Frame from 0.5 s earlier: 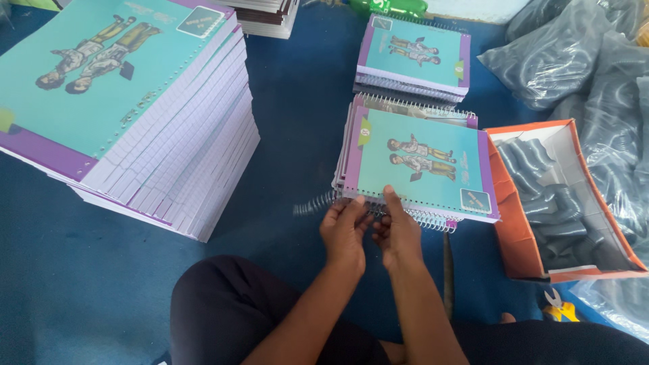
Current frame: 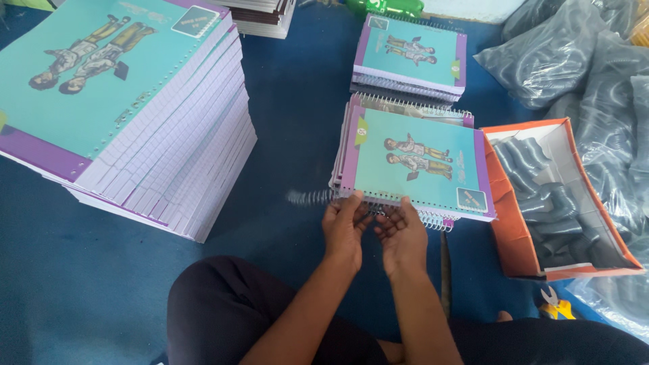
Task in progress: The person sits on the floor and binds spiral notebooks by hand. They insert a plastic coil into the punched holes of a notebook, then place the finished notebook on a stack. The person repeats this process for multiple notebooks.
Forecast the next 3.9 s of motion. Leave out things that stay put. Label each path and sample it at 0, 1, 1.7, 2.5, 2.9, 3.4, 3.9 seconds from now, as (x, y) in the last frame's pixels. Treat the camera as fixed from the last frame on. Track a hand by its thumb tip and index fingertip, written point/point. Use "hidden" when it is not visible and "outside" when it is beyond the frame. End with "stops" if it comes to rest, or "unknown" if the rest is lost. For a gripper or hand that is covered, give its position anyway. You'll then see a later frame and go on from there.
teal and purple notebook: (418, 163) (404, 162) stops
left hand: (357, 195)/(351, 198) (337, 182)/(333, 188) (352, 186)/(356, 188) (366, 193)/(376, 198) (355, 198)/(361, 193) (340, 187)/(342, 190) (333, 189)/(336, 184)
right hand: (408, 200)/(394, 202) (396, 194)/(384, 201) (398, 203)/(384, 203) (399, 199)/(381, 211) (401, 187)/(385, 213) (389, 199)/(384, 191) (380, 196)/(384, 198)

